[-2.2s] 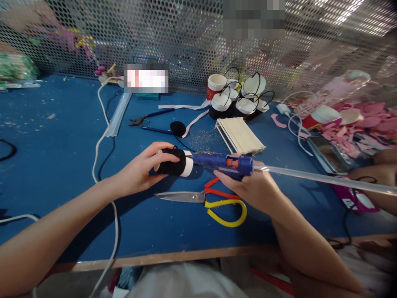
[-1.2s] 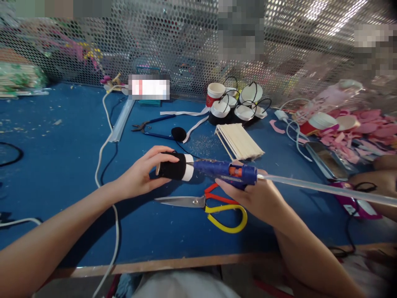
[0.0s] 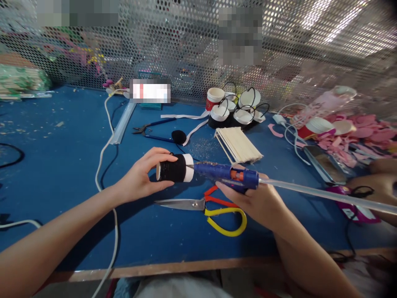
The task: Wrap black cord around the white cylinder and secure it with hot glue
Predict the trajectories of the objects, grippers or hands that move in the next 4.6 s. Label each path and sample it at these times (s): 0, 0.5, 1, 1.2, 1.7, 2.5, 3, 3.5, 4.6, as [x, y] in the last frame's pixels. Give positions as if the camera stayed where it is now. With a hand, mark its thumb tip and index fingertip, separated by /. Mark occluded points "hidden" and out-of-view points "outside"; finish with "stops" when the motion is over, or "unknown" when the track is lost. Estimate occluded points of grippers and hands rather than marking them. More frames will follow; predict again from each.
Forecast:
white cup wrapped in black cord: [175, 168] [178, 172] [174, 165] [173, 165] [173, 163] [176, 166] [184, 179] [186, 186] [185, 183]
blue hot glue gun: [232, 175] [228, 171] [229, 178] [228, 180] [254, 144] [240, 138] [248, 146] stops
left hand: [171, 182]/[176, 161] [171, 184]/[182, 171] [172, 178]/[174, 155] [172, 175]/[171, 153] [172, 175]/[171, 153] [174, 178]/[175, 155] [176, 192]/[180, 162] [178, 195]/[184, 176] [181, 196]/[184, 167]
right hand: [222, 183]/[219, 183] [222, 180]/[215, 180] [221, 184]/[218, 185] [221, 187]/[216, 188] [242, 152]/[244, 155] [240, 141]/[247, 141] [199, 157]/[193, 166] [185, 169]/[186, 169] [210, 151]/[204, 145]

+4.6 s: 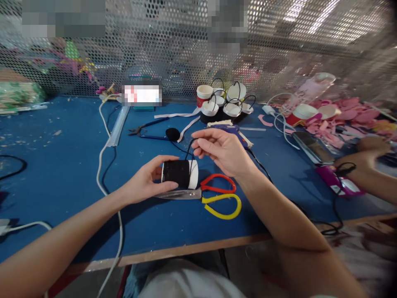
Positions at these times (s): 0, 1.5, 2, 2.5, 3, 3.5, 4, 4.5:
white cup wrapped in black cord: [180, 174] [185, 179] [182, 175] [172, 156] [173, 163] [180, 178] [183, 178] [184, 186]
left hand: [177, 185]/[179, 160] [176, 194]/[184, 169] [178, 190]/[180, 161] [172, 174]/[166, 147] [177, 175]/[173, 149] [180, 191]/[181, 166] [180, 190]/[183, 166] [182, 201]/[184, 163]
right hand: [198, 141]/[193, 137] [188, 157]/[186, 155] [189, 156]/[185, 155] [187, 154]/[185, 158] [201, 148]/[194, 144] [206, 145]/[184, 156] [196, 151]/[186, 162] [195, 170]/[191, 173]

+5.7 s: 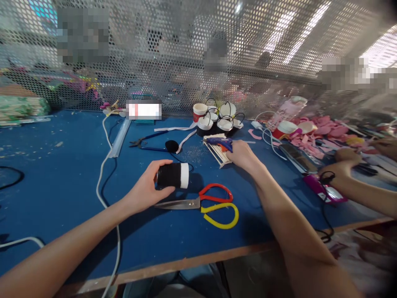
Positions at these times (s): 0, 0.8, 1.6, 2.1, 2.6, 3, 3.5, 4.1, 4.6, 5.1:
blue hot glue gun: [223, 144] [218, 159] [214, 176] [215, 178] [214, 178] [218, 175] [217, 176] [222, 171] [220, 170] [218, 176]
left hand: [173, 187]/[172, 163] [172, 182]/[172, 162] [170, 178]/[168, 160] [169, 175]/[167, 160] [170, 175]/[168, 160] [171, 180]/[170, 161] [171, 179]/[169, 161] [171, 184]/[176, 172] [169, 184]/[177, 176] [171, 181]/[170, 162]
right hand: [228, 151]/[229, 151] [210, 170]/[209, 168] [210, 183]/[205, 184] [210, 187]/[207, 186] [210, 187]/[206, 187] [214, 186]/[207, 187] [211, 185]/[209, 185] [219, 184]/[211, 182] [222, 181]/[209, 181] [214, 183]/[211, 188]

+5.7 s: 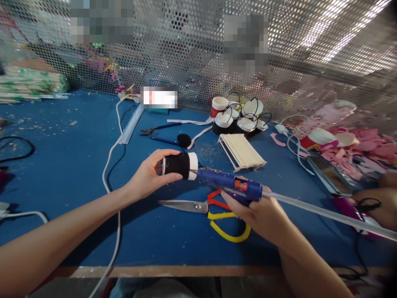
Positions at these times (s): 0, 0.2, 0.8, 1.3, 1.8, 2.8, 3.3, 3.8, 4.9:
white cup wrapped in black cord: [181, 166] [182, 167] [187, 173] [181, 166] [180, 166] [182, 168] [181, 167] [183, 169] [190, 184]
blue hot glue gun: [235, 184] [240, 181] [237, 175] [237, 183] [233, 187] [239, 179] [252, 136] [254, 152] [254, 152]
left hand: [181, 176]/[179, 156] [181, 180]/[182, 158] [179, 184]/[189, 174] [180, 178]/[181, 156] [179, 173]/[178, 155] [180, 178]/[180, 157] [179, 177]/[179, 156] [181, 182]/[182, 155] [187, 195]/[188, 168]
right hand: [229, 192]/[224, 196] [232, 189]/[227, 194] [236, 188]/[222, 186] [230, 190]/[226, 192] [228, 197]/[224, 195] [228, 190]/[228, 191] [248, 142]/[252, 151] [220, 154]/[219, 155] [204, 159]/[201, 153]

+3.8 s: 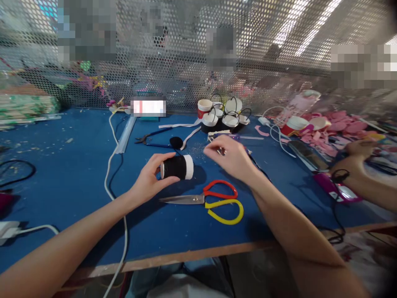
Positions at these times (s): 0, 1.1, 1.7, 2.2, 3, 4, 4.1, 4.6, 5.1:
white cup wrapped in black cord: [177, 167] [184, 179] [186, 178] [187, 179] [175, 167] [184, 177] [184, 177] [186, 184] [184, 181]
left hand: [177, 178]/[175, 155] [183, 189]/[182, 166] [182, 193]/[185, 168] [182, 195]/[186, 169] [171, 166]/[175, 157] [183, 191]/[180, 162] [183, 192]/[180, 161] [182, 197]/[186, 167] [182, 194]/[182, 159]
right hand: [207, 149]/[207, 150] [193, 155]/[190, 150] [190, 161]/[189, 155] [190, 158]/[189, 153] [191, 170]/[191, 174] [194, 160]/[187, 160] [196, 161]/[188, 162] [188, 167]/[196, 175] [182, 147]/[185, 158]

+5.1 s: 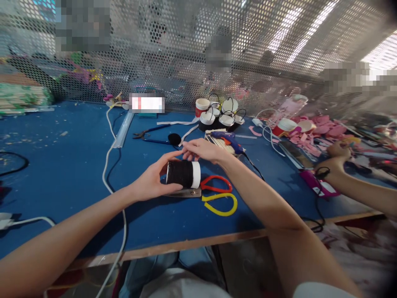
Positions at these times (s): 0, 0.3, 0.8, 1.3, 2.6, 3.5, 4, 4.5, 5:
white cup wrapped in black cord: [184, 174] [183, 174] [182, 173] [182, 169] [173, 158] [172, 159] [173, 160] [177, 163] [177, 164]
blue hot glue gun: [229, 140] [229, 140] [229, 140] [229, 140] [223, 154] [216, 165] [217, 164] [217, 160] [218, 160]
left hand: [181, 187]/[182, 153] [181, 186]/[181, 152] [180, 186]/[179, 151] [181, 181]/[183, 156] [175, 169]/[172, 150] [175, 168]/[172, 151] [175, 169]/[172, 151] [175, 173]/[179, 156] [174, 174]/[181, 160]
right hand: [182, 143]/[184, 153] [181, 156]/[182, 164] [178, 160]/[187, 164] [188, 135]/[187, 143] [210, 163]/[211, 165] [209, 173]/[211, 172] [211, 172]/[210, 172] [211, 166]/[210, 168] [213, 165]/[211, 168]

